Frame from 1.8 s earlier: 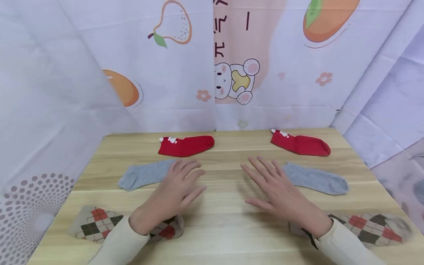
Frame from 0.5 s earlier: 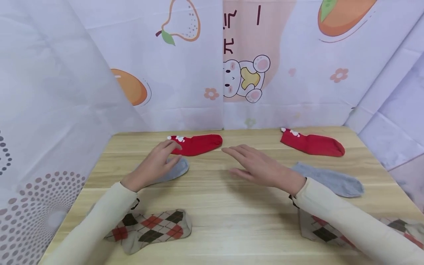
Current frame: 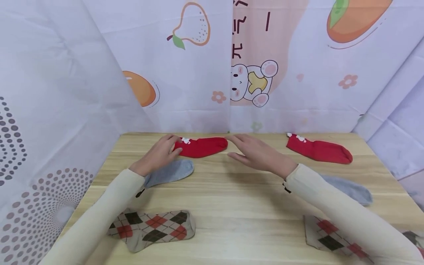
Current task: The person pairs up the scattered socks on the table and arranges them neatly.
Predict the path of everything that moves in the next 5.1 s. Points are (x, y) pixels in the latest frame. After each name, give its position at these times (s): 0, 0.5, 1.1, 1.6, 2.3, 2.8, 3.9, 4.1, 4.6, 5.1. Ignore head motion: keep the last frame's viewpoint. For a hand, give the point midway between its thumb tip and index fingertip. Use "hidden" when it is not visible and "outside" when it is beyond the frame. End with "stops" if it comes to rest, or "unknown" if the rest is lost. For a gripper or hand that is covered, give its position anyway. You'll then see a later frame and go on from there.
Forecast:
red sock with white bear: (201, 147) (201, 147) (198, 149) (199, 149) (200, 143) (206, 147) (227, 170) (230, 176) (234, 184) (238, 188)
left hand: (179, 148) (177, 141) (176, 144) (177, 144) (171, 137) (173, 142) (190, 163) (192, 168) (198, 174) (205, 180)
right hand: (225, 148) (217, 141) (217, 145) (219, 146) (227, 142) (236, 144) (262, 168) (266, 173) (270, 181) (275, 185)

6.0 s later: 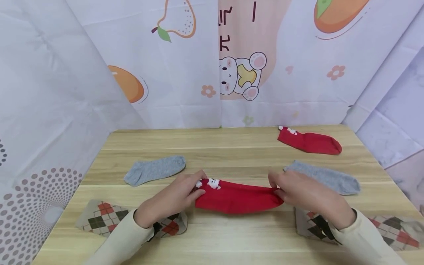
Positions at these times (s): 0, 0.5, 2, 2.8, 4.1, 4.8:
red sock with white bear: (236, 199) (238, 205) (241, 213) stops
left hand: (204, 190) (208, 198) (201, 186) (224, 161) (259, 137) (272, 136)
right hand: (275, 194) (277, 200) (275, 194) (295, 179) (319, 155) (330, 147)

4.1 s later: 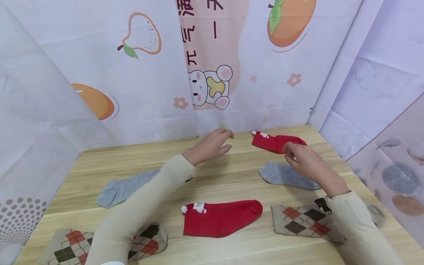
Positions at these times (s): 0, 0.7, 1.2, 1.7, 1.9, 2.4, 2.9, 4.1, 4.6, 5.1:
red sock with white bear: (277, 144) (277, 144) (277, 144) (276, 149) (276, 149) (270, 154) (269, 154) (260, 156) (257, 157) (253, 160)
left hand: (232, 143) (245, 141) (253, 143) (257, 149) (255, 151) (248, 151) (243, 149) (231, 148) (226, 152) (221, 155)
right hand: (286, 155) (295, 147) (284, 155) (285, 155) (290, 149) (287, 153) (287, 150) (281, 155) (279, 155) (276, 157)

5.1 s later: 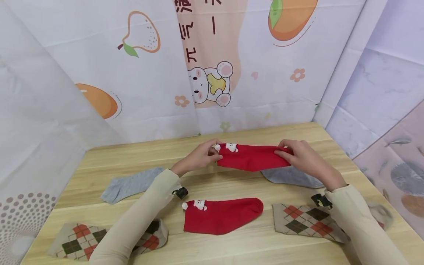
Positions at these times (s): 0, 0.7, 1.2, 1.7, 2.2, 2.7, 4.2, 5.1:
red sock with white bear: (252, 158) (244, 163) (239, 168) (233, 177) (228, 186) (225, 196) (222, 213) (220, 212)
left hand: (222, 153) (213, 161) (208, 165) (200, 174) (196, 185) (195, 192) (191, 214) (206, 237)
right hand: (277, 155) (270, 160) (267, 163) (261, 169) (257, 180) (258, 189) (252, 206) (227, 228)

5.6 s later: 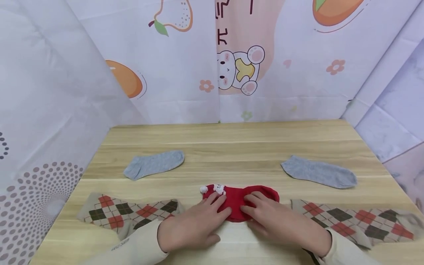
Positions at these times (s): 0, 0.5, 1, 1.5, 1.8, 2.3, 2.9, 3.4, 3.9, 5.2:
red sock with white bear: (237, 209) (237, 210) (237, 205) (238, 196) (238, 192) (237, 183) (237, 174) (237, 170) (237, 163) (240, 144)
red sock with white bear: (237, 202) (237, 202) (237, 198) (237, 190) (237, 185) (237, 177) (237, 169) (237, 165) (237, 158) (240, 140)
left hand: (223, 227) (225, 233) (225, 226) (226, 215) (227, 209) (228, 198) (228, 188) (229, 185) (231, 175) (233, 155)
right hand: (244, 223) (244, 222) (243, 214) (245, 204) (245, 200) (244, 191) (243, 181) (242, 176) (243, 167) (246, 147)

